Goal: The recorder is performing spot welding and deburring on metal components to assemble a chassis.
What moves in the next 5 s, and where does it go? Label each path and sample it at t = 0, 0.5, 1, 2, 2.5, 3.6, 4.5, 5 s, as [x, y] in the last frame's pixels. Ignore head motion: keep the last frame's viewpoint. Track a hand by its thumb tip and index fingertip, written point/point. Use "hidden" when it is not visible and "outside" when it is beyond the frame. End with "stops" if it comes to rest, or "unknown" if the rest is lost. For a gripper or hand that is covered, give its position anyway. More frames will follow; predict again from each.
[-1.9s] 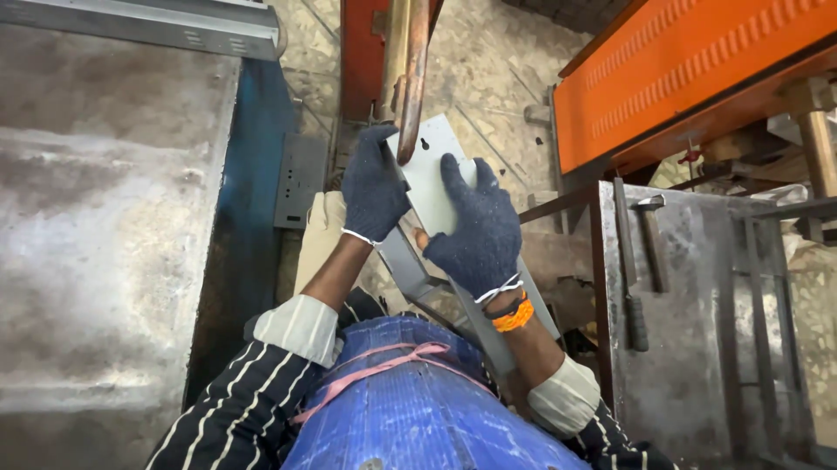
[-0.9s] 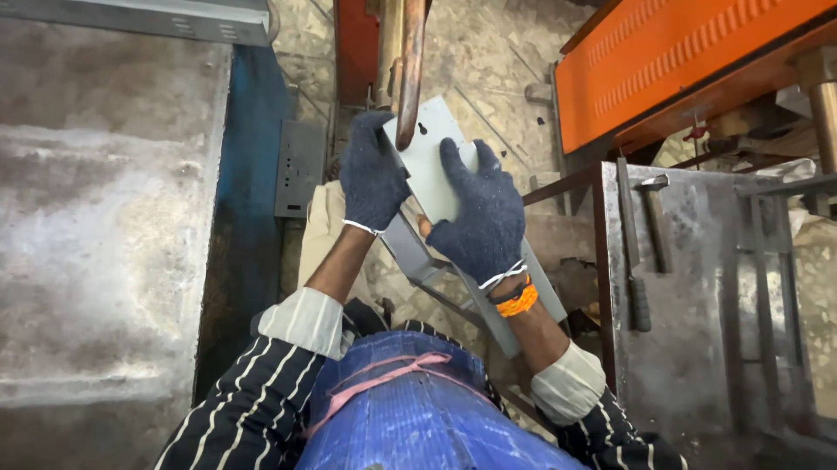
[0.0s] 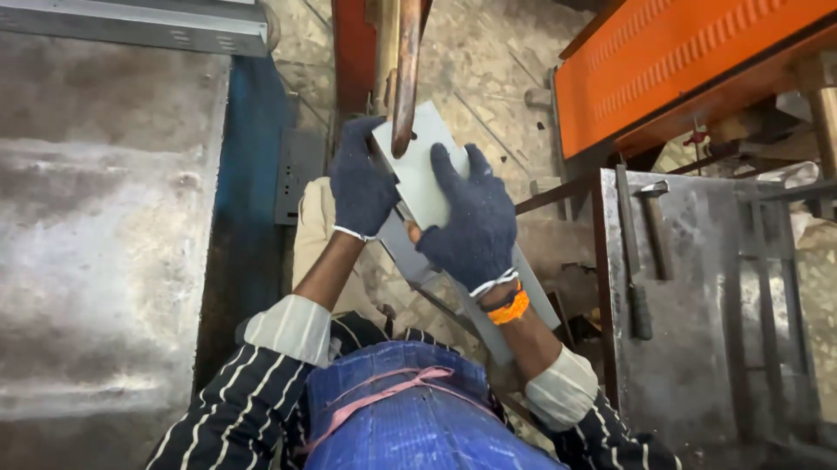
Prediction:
gray sheet-metal chassis frame: [442, 228] [445, 223] [475, 202] [454, 221] [457, 238] [478, 233] [490, 221] [477, 226]
wooden-handled hammer: [657, 226] [657, 226] [657, 226] [657, 226] [657, 226] [657, 226] [624, 206] [630, 194]
small flat metal strip: hidden [385, 168] [395, 181] hidden hidden [467, 159] [478, 158] [470, 159]
left hand: [406, 161]/[380, 127] [411, 171]/[377, 116] [426, 189]/[370, 145] [422, 187]/[392, 124] [418, 195]/[406, 132] [452, 181]/[450, 192] [468, 176]/[461, 191] [462, 175]/[456, 187]
right hand: [415, 229]/[440, 147] [419, 215]/[438, 136] [456, 217]/[435, 143] [436, 227]/[445, 149] [426, 225]/[476, 154] [548, 284]/[608, 196] [621, 221]/[636, 218] [641, 194]/[627, 199]

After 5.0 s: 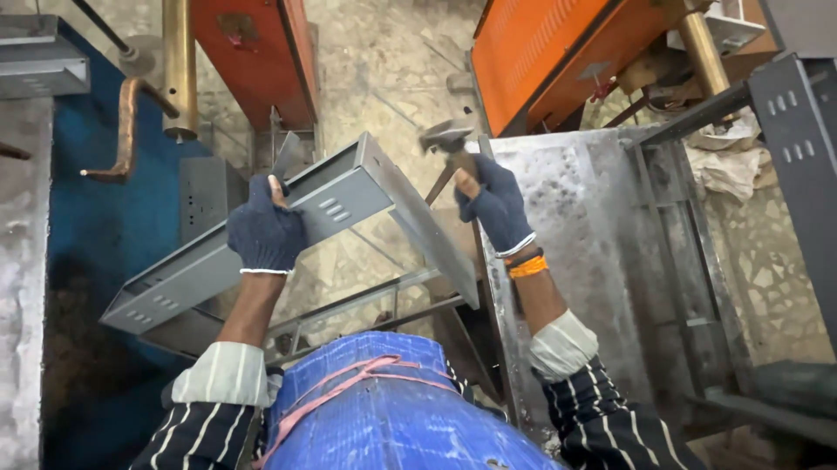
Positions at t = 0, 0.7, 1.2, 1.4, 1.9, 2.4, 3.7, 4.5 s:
gray sheet-metal chassis frame: [311, 228] [308, 231] [335, 232] [349, 227] [374, 227] [379, 232] [335, 229] [162, 249]
wooden-handled hammer: [460, 167] [440, 231] [468, 238] [477, 238] [534, 203] [503, 182] [530, 196] [530, 196]
small flat metal strip: [284, 158] [293, 155] [331, 156] [348, 153] [370, 153] [385, 164] [312, 168] [276, 221]
left hand: [275, 178]/[278, 191] [280, 175]/[281, 186] [314, 172]/[315, 184] [332, 168]/[332, 180] [354, 170]/[352, 181] [362, 178]/[364, 191] [293, 186]/[295, 193] [246, 253]/[239, 220]
right hand: [465, 165]/[462, 173] [431, 234]/[436, 217] [451, 244]/[463, 229] [460, 246]/[477, 226] [523, 217]/[536, 197] [502, 187]/[511, 177] [416, 245]/[437, 240] [266, 249]/[273, 232]

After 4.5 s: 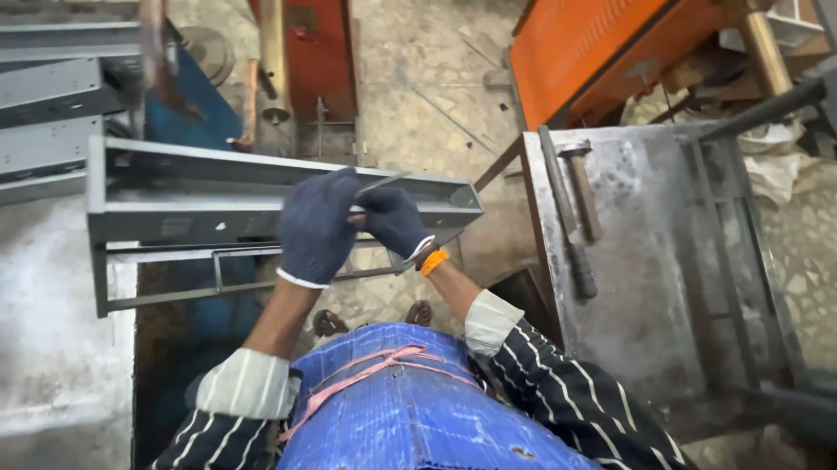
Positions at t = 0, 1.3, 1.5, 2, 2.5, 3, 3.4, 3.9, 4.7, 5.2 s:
gray sheet-metal chassis frame: [268, 209] [217, 298] [210, 285] [207, 219] [221, 201] [213, 218] [208, 208] [216, 214] [215, 209] [216, 207]
small flat metal strip: [379, 184] [232, 192] [208, 187] [199, 97] [201, 77] [235, 167] [328, 156] [313, 116] hidden hidden
left hand: [350, 212]/[351, 180] [211, 209]/[232, 223] [188, 203]/[207, 213] [177, 115]/[199, 139] [181, 96]/[200, 114] [204, 169]/[224, 167] [213, 150]/[181, 87] [230, 152]/[206, 108] [231, 143]/[212, 103] [235, 132]/[223, 96]
right hand: [347, 217]/[350, 203] [330, 248]/[334, 229] [311, 225]/[310, 209] [254, 192]/[302, 105] [262, 166]/[302, 91] [274, 181]/[296, 151] [329, 160]/[330, 152] [327, 139]/[313, 105] [290, 99]/[275, 82] [297, 100]/[287, 87]

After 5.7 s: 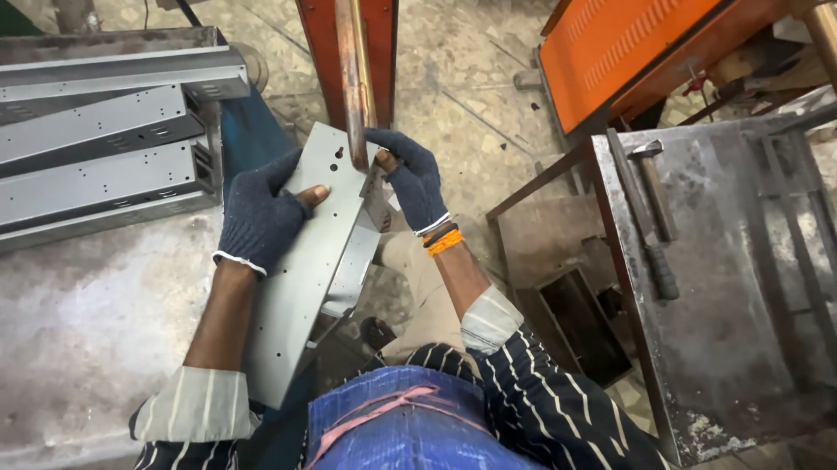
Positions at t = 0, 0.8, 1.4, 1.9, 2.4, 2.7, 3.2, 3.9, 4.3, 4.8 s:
gray sheet-metal chassis frame: [307, 258] [305, 265] [307, 267] [309, 276] [316, 256] [320, 256] [319, 248] [331, 301] [365, 313] [440, 286]
left hand: [324, 189]/[302, 152] [321, 200]/[292, 159] [323, 203]/[301, 164] [326, 210]/[309, 168] [331, 185]/[315, 150] [336, 184]/[318, 148] [336, 172]/[321, 139] [331, 211]/[334, 195] [370, 234]/[367, 220] [465, 214]/[456, 217]
right hand: [377, 149]/[368, 136] [343, 200]/[368, 145] [354, 200]/[371, 146] [358, 213]/[372, 153] [358, 187]/[378, 130] [361, 185]/[381, 126] [373, 181]/[378, 117] [419, 209]/[406, 182] [472, 236]/[469, 222] [577, 169]/[567, 158]

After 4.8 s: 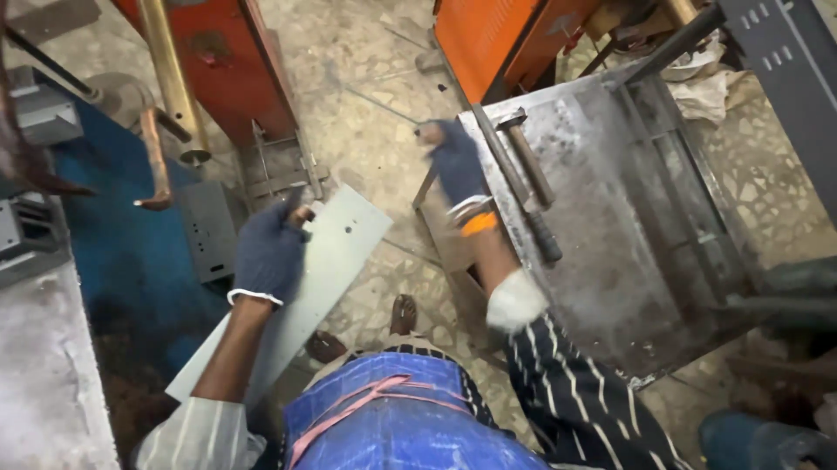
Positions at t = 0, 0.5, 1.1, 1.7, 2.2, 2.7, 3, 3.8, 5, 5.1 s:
gray sheet-metal chassis frame: [298, 294] [325, 286] [299, 288] [290, 281] [298, 282] [267, 329] [225, 350] [87, 303] [131, 297] [141, 295]
wooden-handled hammer: [527, 157] [528, 146] [421, 205] [361, 235] [426, 212] [512, 135] [531, 156] stops
small flat metal strip: [293, 207] [280, 190] [238, 191] [228, 183] [239, 182] [207, 238] [123, 259] [55, 170] [54, 167] [66, 168]
left hand: [307, 212]/[306, 217] [302, 195]/[301, 200] [261, 195]/[264, 211] [243, 190]/[249, 203] [261, 190]/[271, 192] [228, 243]/[231, 257] [157, 253]/[175, 270] [78, 188]/[85, 206] [92, 185]/[106, 209] [96, 184]/[113, 208]
right hand: [436, 142]/[424, 132] [532, 166]/[538, 164] [405, 197]/[397, 202] [377, 190]/[358, 206] [417, 184]/[421, 193] [500, 157]/[513, 147] [345, 227]/[339, 184] [172, 285]/[205, 187] [218, 276]/[232, 183] [216, 277]/[233, 180]

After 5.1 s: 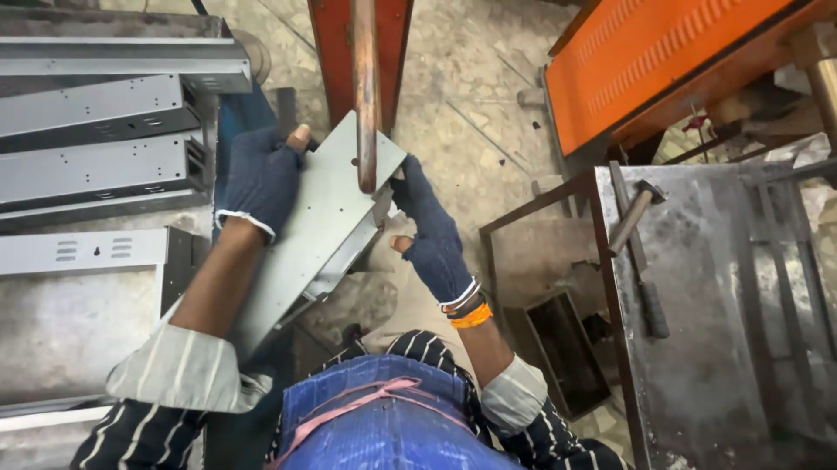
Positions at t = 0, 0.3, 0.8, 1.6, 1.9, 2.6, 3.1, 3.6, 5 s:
gray sheet-metal chassis frame: [311, 235] [321, 233] [314, 289] [472, 295] [606, 293] outside outside outside outside
small flat metal strip: [286, 110] [299, 111] [344, 176] [511, 187] [548, 152] [657, 207] [716, 243] [715, 249] hidden
left hand: [306, 130]/[302, 153] [316, 130]/[306, 151] [353, 191]/[345, 211] [522, 213]/[509, 230] [581, 178]/[569, 185] [676, 223]/[659, 234] [730, 265]/[703, 289] [730, 268]/[707, 286] [250, 257]/[233, 272]
right hand: [387, 239]/[416, 158] [402, 236]/[419, 155] [410, 259]/[409, 234] [538, 330]/[541, 311] [618, 351]/[647, 336] outside outside outside [461, 264]/[461, 242]

